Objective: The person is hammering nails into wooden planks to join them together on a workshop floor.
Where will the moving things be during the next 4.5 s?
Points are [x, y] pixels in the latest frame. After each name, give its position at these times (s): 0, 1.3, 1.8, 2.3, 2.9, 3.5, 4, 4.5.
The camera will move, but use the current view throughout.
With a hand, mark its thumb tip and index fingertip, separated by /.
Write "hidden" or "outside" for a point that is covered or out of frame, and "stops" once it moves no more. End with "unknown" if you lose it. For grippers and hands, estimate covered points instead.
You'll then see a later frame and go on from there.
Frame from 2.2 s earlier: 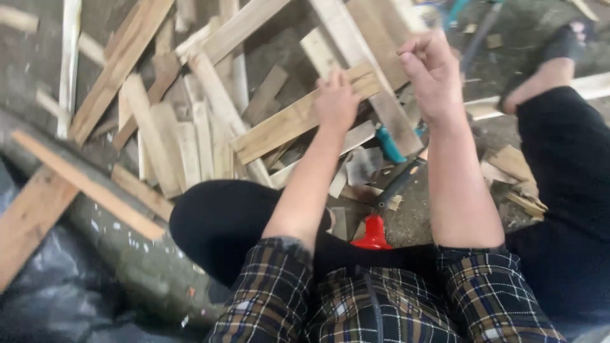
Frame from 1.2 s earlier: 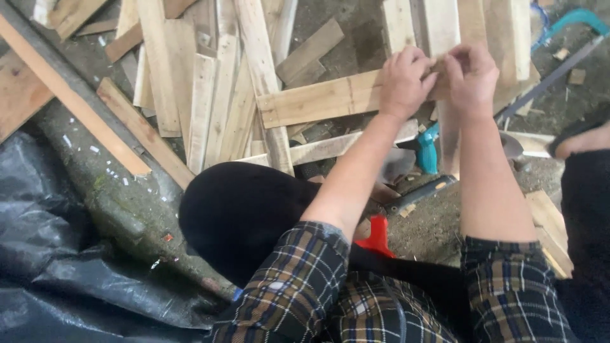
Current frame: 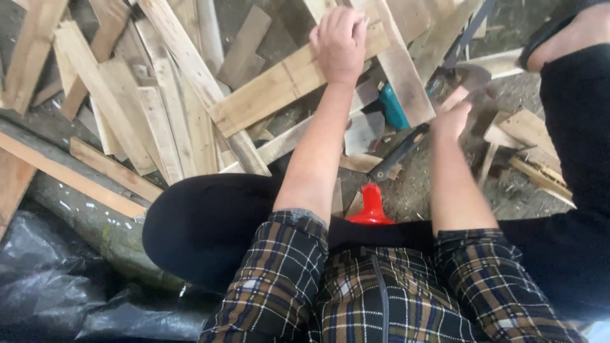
claw hammer: [431, 122] [392, 58] [386, 68] [394, 81] [381, 92] [373, 107] [377, 97] [382, 109]
left hand: [365, 21]/[361, 29] [358, 17]/[354, 26] [359, 16]/[356, 25] [356, 28]/[342, 17] [356, 65]/[317, 21] [359, 63]/[321, 21] [359, 64]/[320, 21] [362, 70]/[321, 22]
right hand: [447, 96]/[468, 102] [388, 60]/[394, 23] [381, 64]/[392, 28] [388, 62]/[401, 23] [389, 70]/[386, 30] [396, 62]/[394, 25] [392, 69]/[390, 40] [392, 79]/[394, 55]

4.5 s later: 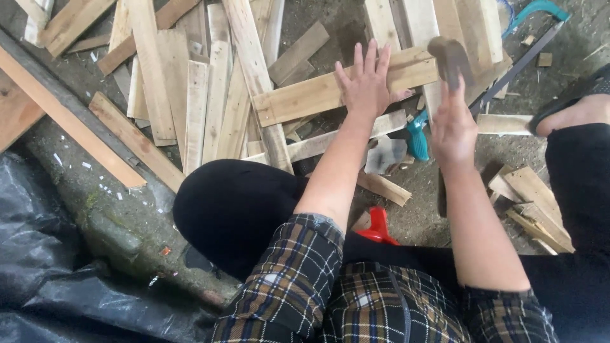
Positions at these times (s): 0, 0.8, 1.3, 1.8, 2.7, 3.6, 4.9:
claw hammer: [451, 114] [436, 122] [435, 138] [472, 112] [450, 108] [464, 107] [463, 116]
right hand: [443, 102]/[457, 80] [431, 106]/[451, 80] [432, 113]/[447, 88] [465, 107]/[476, 85] [440, 95]/[451, 76] [458, 90]/[468, 73] [454, 105]/[461, 84]

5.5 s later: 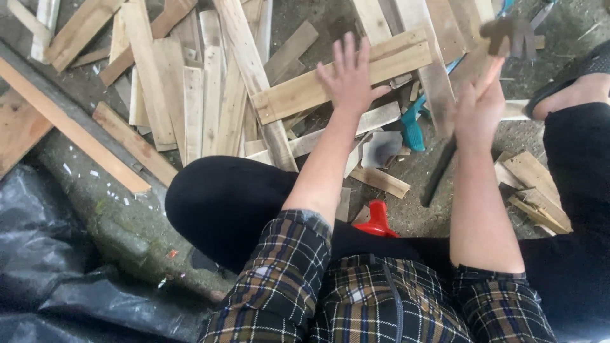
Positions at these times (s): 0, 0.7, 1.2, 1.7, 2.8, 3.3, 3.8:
claw hammer: [474, 103] [454, 118] [438, 118] [439, 100] [441, 73] [458, 65] [453, 55]
wooden frame of joined planks: [340, 76] [337, 76] [312, 48] [300, 43] [326, 64] [362, 64] [390, 67]
left hand: [391, 90]/[362, 39] [289, 118]/[254, 137] [247, 88]/[218, 95] [229, 86]/[197, 83] [269, 128]/[257, 120] [318, 143]/[298, 137] [358, 154]/[341, 151]
right hand: [471, 85]/[468, 89] [456, 106]/[457, 107] [439, 107]/[441, 107] [439, 82]/[439, 90] [437, 55]/[464, 12] [465, 37]/outside [444, 42]/[443, 16]

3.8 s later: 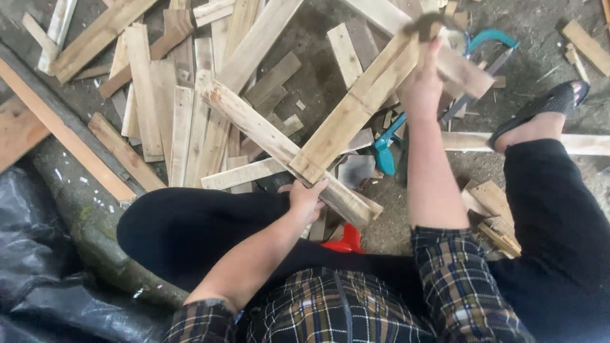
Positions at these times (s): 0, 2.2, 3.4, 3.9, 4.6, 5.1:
claw hammer: [419, 97] [459, 158] [424, 171] stops
wooden frame of joined planks: [358, 105] [329, 81] [307, 85] [302, 87] stops
left hand: [326, 182]/[312, 178] [267, 146]/[264, 148] [254, 97]/[235, 84] [326, 171]/[329, 134] [325, 167]/[332, 130] [323, 183]/[320, 162]
right hand: [405, 87]/[404, 65] [472, 148]/[500, 133] [424, 110]/[420, 114] [462, 45]/[462, 43] [466, 58]/[467, 49] [429, 76]/[436, 60]

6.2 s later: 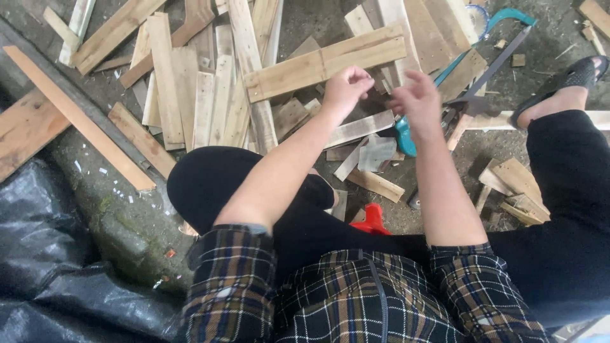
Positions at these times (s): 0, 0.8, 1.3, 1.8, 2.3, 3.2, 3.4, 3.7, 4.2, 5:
claw hammer: [448, 148] [445, 148] [449, 145] [443, 95] [432, 82] [434, 84] [435, 83] [437, 77] [444, 70] [429, 85]
small metal nail: [369, 78] [402, 34] [403, 33] [400, 38] [398, 35] [397, 33] [396, 44] [396, 44] [396, 44] hidden
left hand: [373, 80]/[371, 80] [394, 45]/[394, 51] [392, 45]/[391, 50] [393, 49]/[393, 50] [397, 47]/[394, 51] [389, 47]/[391, 52] [352, 52]/[348, 41] [335, 80]/[322, 55] [335, 81]/[324, 57] [337, 82]/[327, 58]
right hand: [396, 91]/[408, 71] [439, 143]/[465, 136] [453, 135]/[459, 129] [443, 85]/[446, 78] [421, 83]/[432, 47] [423, 85]/[439, 49] [426, 86]/[441, 45] [420, 82]/[434, 44] [421, 85]/[416, 57] [423, 89]/[425, 63]

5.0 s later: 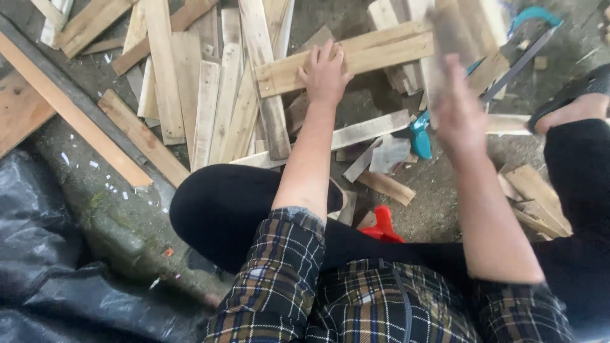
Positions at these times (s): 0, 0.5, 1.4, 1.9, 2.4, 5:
claw hammer: [456, 86] [490, 91] [567, 89] [533, 68] [486, 89] [593, 107]
wooden frame of joined planks: [345, 57] [348, 55] [349, 58] [354, 62] [357, 63] [364, 72]
left hand: [352, 76]/[342, 49] [285, 74]/[266, 83] [275, 79]/[267, 101] [280, 81]/[278, 106] [280, 82]/[281, 106] [292, 86]/[285, 112]
right hand: [454, 92]/[461, 64] [484, 92]/[503, 64] [561, 81]/outside [514, 72]/[547, 14] [483, 89]/[503, 44] [538, 94]/[567, 72]

